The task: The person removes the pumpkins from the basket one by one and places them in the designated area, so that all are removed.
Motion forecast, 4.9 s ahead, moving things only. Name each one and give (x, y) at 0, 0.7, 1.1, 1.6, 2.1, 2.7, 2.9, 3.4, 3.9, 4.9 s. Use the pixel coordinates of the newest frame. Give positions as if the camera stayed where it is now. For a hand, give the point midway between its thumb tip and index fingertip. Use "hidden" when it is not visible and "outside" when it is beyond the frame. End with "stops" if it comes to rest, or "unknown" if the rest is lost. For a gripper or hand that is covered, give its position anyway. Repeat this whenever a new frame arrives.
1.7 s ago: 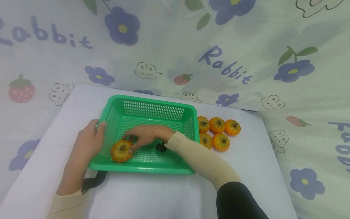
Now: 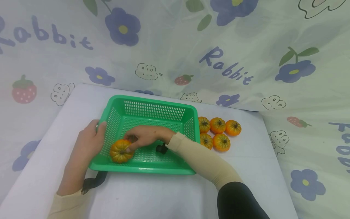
small orange pumpkin: (122, 151) (124, 148) (126, 145) (139, 135) (175, 129) (233, 128) (241, 130) (241, 140) (239, 143) (237, 144)
right hand: (120, 150) (119, 143) (121, 140) (138, 130) (177, 124) (237, 127) (247, 130) (247, 140) (244, 144) (243, 146)

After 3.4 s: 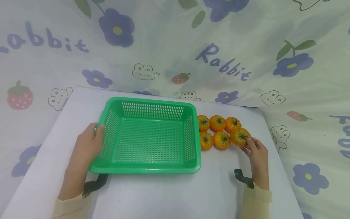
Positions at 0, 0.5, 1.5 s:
right hand: (247, 137) (245, 141) (243, 143)

